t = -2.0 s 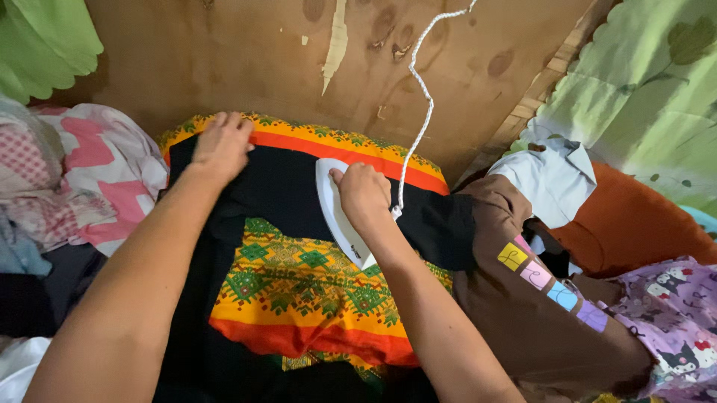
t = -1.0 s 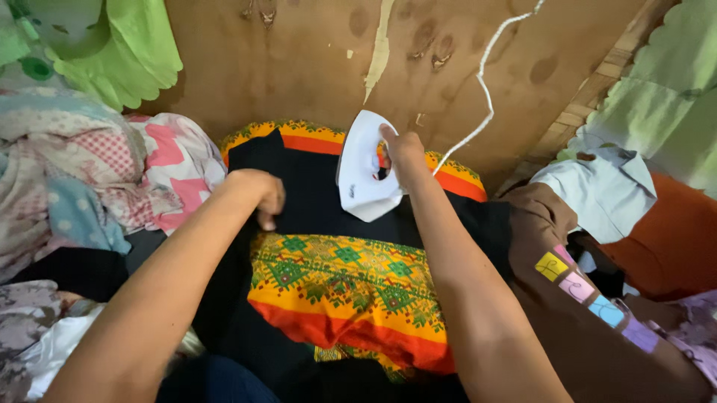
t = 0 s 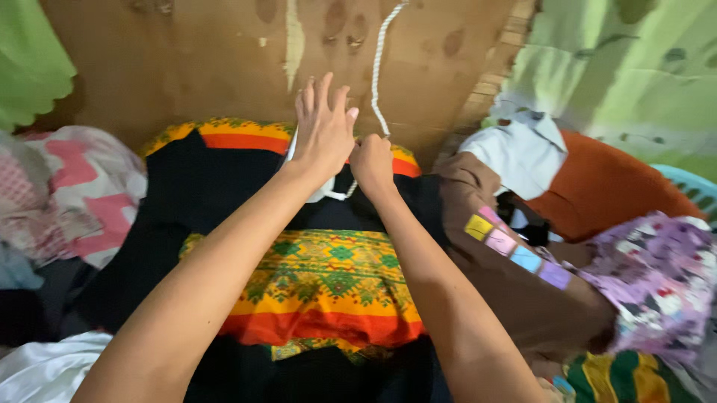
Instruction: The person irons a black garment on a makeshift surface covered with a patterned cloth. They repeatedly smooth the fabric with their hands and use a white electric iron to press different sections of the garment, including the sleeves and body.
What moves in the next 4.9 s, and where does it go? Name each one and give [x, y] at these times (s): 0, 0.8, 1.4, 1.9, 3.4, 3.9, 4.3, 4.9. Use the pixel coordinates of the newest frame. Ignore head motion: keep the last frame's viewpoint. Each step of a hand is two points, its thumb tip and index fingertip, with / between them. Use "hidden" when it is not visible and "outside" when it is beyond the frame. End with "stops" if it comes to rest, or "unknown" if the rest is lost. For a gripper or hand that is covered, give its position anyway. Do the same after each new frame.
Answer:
brown shirt with colored squares: [510, 269] [510, 269] [506, 283] [501, 276] [484, 277] [491, 242] [479, 262] [469, 268]
purple cartoon-print garment: [650, 280] [650, 280] [654, 281] [624, 282] [667, 276] stops
left hand: [354, 114]/[342, 87] [507, 202]/[501, 189] [494, 211]/[485, 198] [487, 195]/[477, 182] [439, 199]/[445, 178] [470, 137]/[466, 142] [479, 173]/[483, 151] [478, 192]/[488, 185]
right hand: [355, 143]/[359, 149] [544, 213]/[545, 212] [563, 271]/[561, 272] [676, 268]/[700, 268] [490, 203]/[499, 187] [562, 155]/[554, 152] [528, 185]/[533, 173] [484, 208]/[480, 207]

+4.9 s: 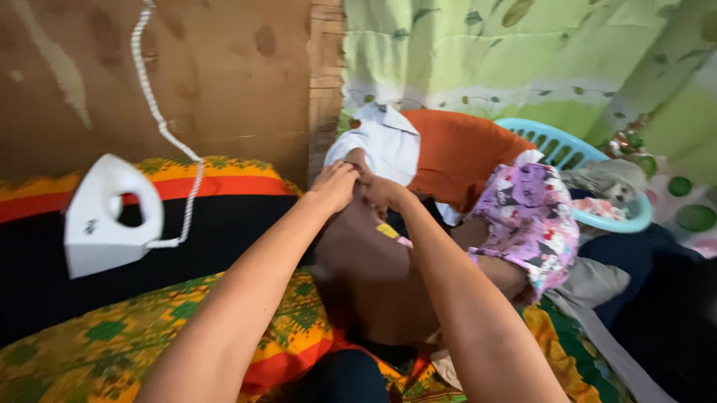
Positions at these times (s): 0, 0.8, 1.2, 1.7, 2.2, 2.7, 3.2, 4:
white electric iron: [110, 216] [110, 216] [110, 216] [108, 220] [88, 220] [95, 270] [82, 257] [105, 250]
brown shirt with colored squares: [370, 263] [416, 241] stops
left hand: [347, 188]/[356, 178] [147, 170]/[168, 143] [12, 203]/outside outside outside outside [4, 282]/[11, 237] [50, 253]/[22, 226]
right hand: [364, 200]/[361, 200] [198, 151]/[194, 138] [130, 182]/[111, 164] [152, 205]/[175, 209] [129, 204]/[139, 207] [50, 242]/[111, 229] [37, 221]/[93, 210] [66, 215]/[110, 202]

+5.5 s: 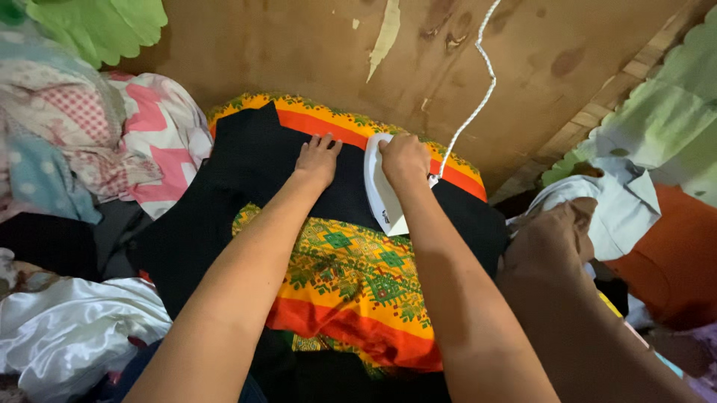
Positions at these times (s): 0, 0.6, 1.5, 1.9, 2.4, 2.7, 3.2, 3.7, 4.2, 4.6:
white electric iron: [388, 186] [392, 199] [363, 181] [349, 191] [381, 215] [396, 206] [402, 220] [416, 222] [423, 228] [407, 204]
black garment: [269, 168] [269, 168] [277, 166] [264, 169] [230, 159] [275, 162] [285, 155] [280, 170] [315, 176] [293, 173]
left hand: [330, 158]/[340, 138] [326, 166]/[344, 144] [288, 135]/[277, 129] [278, 135]/[274, 123] [308, 144]/[303, 124] [346, 159]/[343, 139] [340, 145]/[341, 134] [351, 148]/[347, 140] [311, 143]/[314, 130] [352, 177]/[357, 154]
right hand: [378, 141]/[397, 147] [383, 158]/[402, 174] [344, 143]/[368, 158] [335, 151]/[360, 153] [368, 176]/[394, 178] [388, 166]/[412, 172] [396, 179]/[419, 183] [411, 180]/[434, 191] [415, 185]/[438, 192] [400, 162]/[419, 172]

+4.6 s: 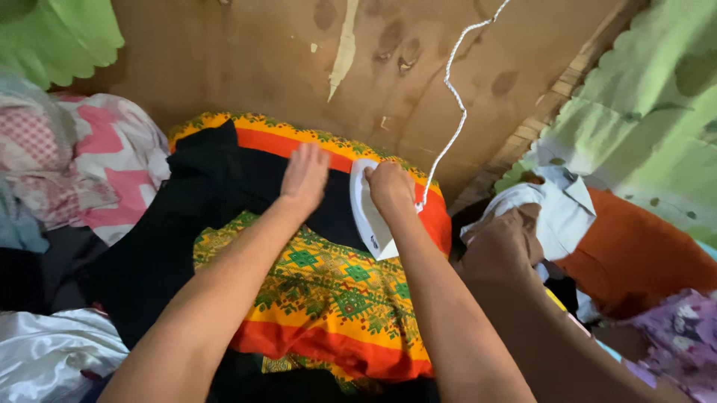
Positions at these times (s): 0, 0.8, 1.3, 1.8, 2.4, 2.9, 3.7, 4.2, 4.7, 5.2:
white electric iron: [375, 209] [380, 222] [381, 239] [377, 218] [353, 207] [369, 253] [483, 238] [482, 245] stops
black garment: [252, 185] [256, 179] [252, 169] [255, 190] [241, 183] [251, 183] [290, 190] [288, 188] [281, 190] [287, 185]
left hand: [321, 186]/[324, 164] [306, 221]/[311, 220] [307, 198]/[307, 195] [308, 209]/[279, 181] [286, 173]/[286, 157] [322, 180]/[312, 159] [413, 185]/[407, 175] [415, 183]/[408, 174] [408, 178]/[399, 169] [419, 174]/[422, 164]
right hand: [365, 170]/[385, 178] [371, 183]/[393, 186] [372, 200]/[394, 201] [365, 178]/[386, 184] [340, 170]/[361, 173] [355, 216]/[378, 220] [480, 193]/[504, 201] [479, 201]/[499, 212] stops

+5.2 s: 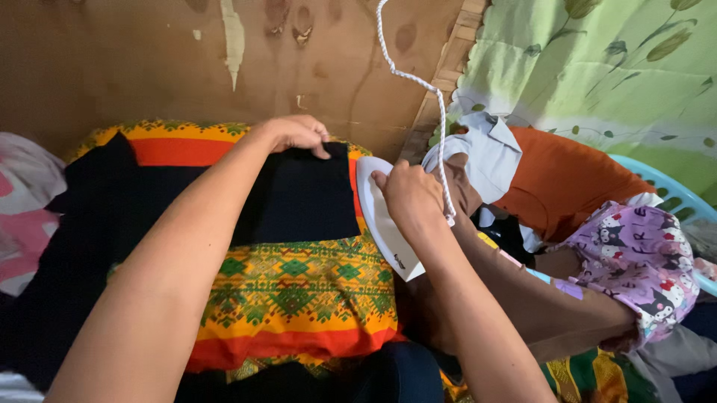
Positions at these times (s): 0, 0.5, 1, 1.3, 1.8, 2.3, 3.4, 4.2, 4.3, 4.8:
white electric iron: [389, 217] [392, 230] [402, 245] [401, 238] [340, 215] [318, 177] [292, 189] [293, 189] [297, 196] [287, 192]
black garment: [179, 201] [163, 213] [146, 225] [168, 218] [175, 216] [196, 224] [164, 204] [124, 194] [124, 198] [129, 221]
left hand: [323, 157]/[326, 146] [322, 135]/[325, 126] [333, 144]/[345, 130] [314, 144]/[310, 132] [305, 149]/[298, 136] [261, 164]/[240, 167] [158, 170]/[142, 156] [221, 219]/[233, 204] [220, 218]/[225, 217] [200, 268]/[211, 251]
right hand: [373, 175]/[402, 181] [374, 183]/[405, 191] [379, 194]/[414, 201] [377, 188]/[408, 195] [326, 180]/[351, 183] [301, 143]/[323, 153] [267, 153]/[292, 153] [267, 153]/[294, 153] [271, 162]/[296, 161] [262, 157]/[289, 157]

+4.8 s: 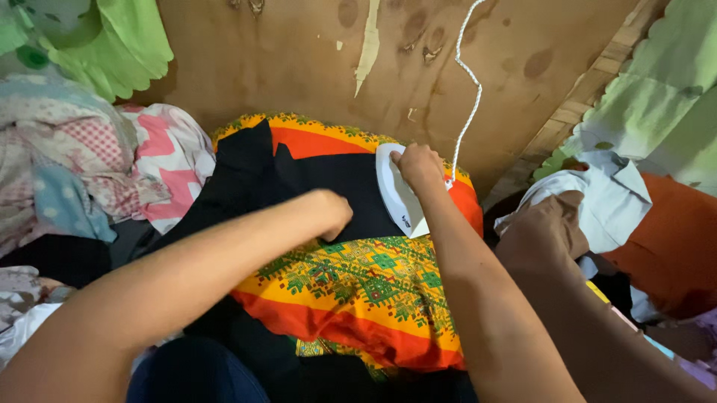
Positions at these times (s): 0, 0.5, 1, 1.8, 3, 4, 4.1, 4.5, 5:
white electric iron: [402, 190] [401, 215] [381, 177] [374, 178] [372, 211] [400, 188] [401, 179] [422, 207] [419, 178]
black garment: [280, 185] [305, 189] [283, 190] [265, 162] [281, 190] [280, 187] [286, 187] [285, 191] [280, 189]
left hand: [322, 237]/[330, 225] [313, 161]/[304, 132] [299, 158]/[287, 152] [331, 220]/[326, 186] [287, 157]/[274, 133] [354, 170]/[349, 154] [362, 177]/[356, 153] [359, 175]/[352, 151] [357, 175]/[350, 150]
right hand: [390, 155]/[411, 160] [387, 179]/[409, 184] [367, 142]/[386, 146] [358, 142]/[380, 147] [356, 178]/[379, 175] [388, 155]/[410, 156] [389, 145]/[411, 145] [412, 172]/[435, 173] [409, 144]/[427, 148]

